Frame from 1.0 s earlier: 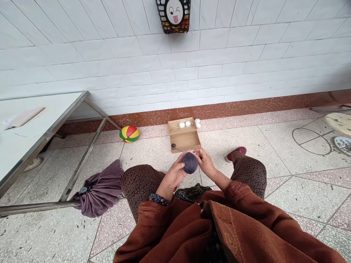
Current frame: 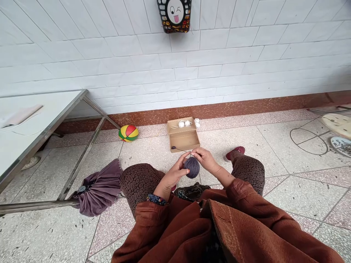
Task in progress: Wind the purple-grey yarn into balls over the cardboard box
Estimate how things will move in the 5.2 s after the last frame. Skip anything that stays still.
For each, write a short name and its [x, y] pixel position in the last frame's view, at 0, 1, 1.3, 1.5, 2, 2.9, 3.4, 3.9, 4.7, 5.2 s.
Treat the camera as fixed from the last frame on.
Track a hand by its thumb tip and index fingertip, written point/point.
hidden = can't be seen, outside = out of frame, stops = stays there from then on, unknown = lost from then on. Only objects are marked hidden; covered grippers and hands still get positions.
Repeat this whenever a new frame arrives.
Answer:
large purple-grey yarn ball: [191, 167] [191, 169] [188, 166] [181, 159] [184, 162] [179, 159] [181, 161] [193, 174] [189, 172] [193, 178]
left hand: [190, 170]/[191, 153] [191, 171]/[192, 153] [186, 168]/[189, 155] [181, 162]/[181, 152] [188, 165]/[184, 153] [177, 162]/[178, 148] [186, 164]/[180, 154] [195, 178]/[197, 164] [186, 174]/[193, 161] [196, 183]/[198, 170]
right hand: [192, 154]/[191, 157] [193, 154]/[192, 156] [190, 158]/[190, 161] [190, 159]/[188, 162] [189, 162]/[188, 163] [190, 161]/[188, 163] [187, 168]/[186, 168] [200, 157]/[198, 157] [206, 160]/[203, 156] [204, 157]/[198, 156]

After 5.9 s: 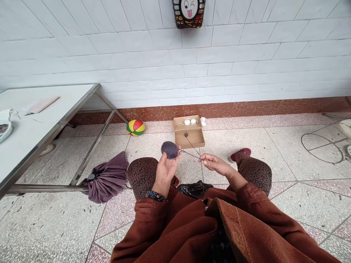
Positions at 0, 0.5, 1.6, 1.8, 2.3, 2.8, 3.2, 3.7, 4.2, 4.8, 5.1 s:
large purple-grey yarn ball: [169, 150] [187, 160] [195, 169] [196, 170] [188, 160] [197, 169] [182, 156] [192, 165] [181, 155] [192, 164] [185, 157]
left hand: [166, 151]/[171, 145] [192, 165]/[188, 152] unknown
right hand: [204, 163]/[199, 162] [201, 155]/[196, 158] [197, 164]/[197, 166] [192, 161]/[192, 163] [196, 163]/[196, 166] [194, 157]/[194, 159] [194, 166]/[194, 170] [193, 154]/[193, 157] [191, 169]/[192, 172] [194, 154]/[194, 158] [194, 162]/[193, 166]

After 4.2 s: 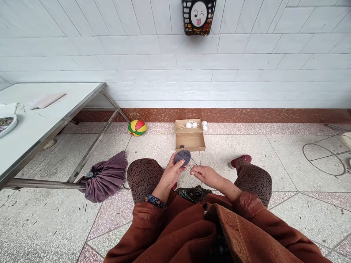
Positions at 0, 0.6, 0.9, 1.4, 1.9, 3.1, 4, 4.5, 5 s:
large purple-grey yarn ball: [182, 158] [192, 168] [187, 161] [185, 162] [188, 163] [183, 159] [185, 159] [192, 166] [186, 160]
left hand: [184, 161]/[183, 152] [190, 168]/[193, 156] [188, 165]/[187, 154] [189, 166]/[185, 156] [186, 165]/[189, 155] [183, 162]/[182, 152] [187, 163]/[185, 153] [189, 168]/[192, 155] [189, 163]/[185, 154]
right hand: [191, 173]/[192, 176] [195, 158]/[194, 161] [194, 166]/[193, 170] [190, 167]/[189, 168] [193, 163]/[191, 166] [193, 170]/[191, 173] [195, 172]/[193, 174] [195, 159]/[194, 163] [193, 174]/[191, 176]

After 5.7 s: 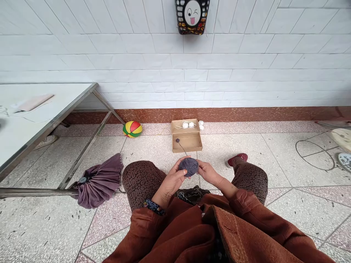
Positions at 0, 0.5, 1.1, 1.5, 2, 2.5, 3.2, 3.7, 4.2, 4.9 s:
large purple-grey yarn ball: [189, 167] [182, 162] [186, 166] [181, 162] [191, 170] [177, 160] [192, 174] [178, 162] [181, 163] [184, 161]
left hand: [187, 170]/[189, 158] [185, 165]/[180, 154] [185, 169]/[186, 155] [179, 160]/[182, 158] [186, 167]/[191, 159] [175, 160]/[177, 159] [186, 168]/[191, 159] [175, 161]/[178, 157] [180, 161]/[182, 159] [179, 162]/[186, 158]
right hand: [194, 166]/[194, 170] [190, 176]/[190, 179] [192, 161]/[192, 166] [190, 175]/[189, 178] [193, 159]/[194, 163] [189, 176]/[187, 179] [193, 164]/[192, 168] [191, 175]/[190, 177] [190, 174]/[188, 174] [192, 167]/[190, 170]

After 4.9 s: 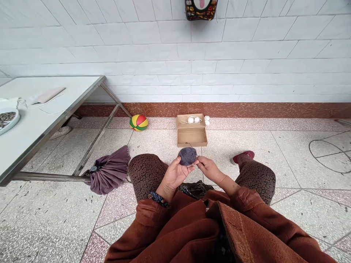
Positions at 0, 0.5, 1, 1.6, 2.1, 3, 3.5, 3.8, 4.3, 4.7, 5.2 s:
large purple-grey yarn ball: [188, 156] [185, 155] [197, 167] [186, 156] [190, 163] [186, 159] [185, 159] [197, 171] [185, 158] [196, 171] [192, 163]
left hand: [182, 157]/[190, 153] [182, 156]/[185, 154] [191, 163]/[196, 153] [185, 159]/[186, 151] [190, 163]/[192, 156] [180, 159]/[189, 153] [185, 160]/[186, 155] [192, 171]/[197, 157] [184, 160]/[185, 151] [195, 175]/[197, 158] [186, 163]/[193, 155]
right hand: [196, 162]/[194, 165] [194, 169]/[191, 170] [196, 155]/[197, 158] [196, 165]/[195, 168] [194, 163]/[192, 164] [197, 165]/[195, 167] [193, 170]/[193, 172] [196, 157]/[196, 160] [197, 172]/[195, 173] [196, 167]/[195, 168] [201, 162]/[198, 165]

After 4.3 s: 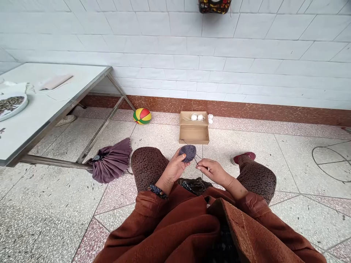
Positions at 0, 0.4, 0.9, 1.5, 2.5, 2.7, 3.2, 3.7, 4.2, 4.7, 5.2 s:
large purple-grey yarn ball: [188, 153] [197, 167] [194, 159] [196, 164] [192, 159] [200, 168] [188, 155] [201, 172] [190, 156] [200, 171] [190, 155]
left hand: [187, 155]/[188, 147] [196, 171]/[199, 154] [189, 159]/[196, 151] [198, 169]/[197, 150] [196, 167]/[191, 148] [200, 177]/[200, 153] [190, 160]/[187, 150] [201, 180]/[203, 158] [191, 160]/[190, 151] [201, 178]/[203, 160] [189, 158]/[190, 150]
right hand: [198, 168]/[197, 169] [198, 163]/[197, 164] [203, 159]/[200, 162] [201, 157]/[201, 158] [200, 166]/[199, 168] [202, 159]/[202, 160] [199, 166]/[198, 169] [200, 159]/[201, 161] [200, 165]/[199, 168] [203, 164]/[202, 166] [199, 168]/[198, 171]

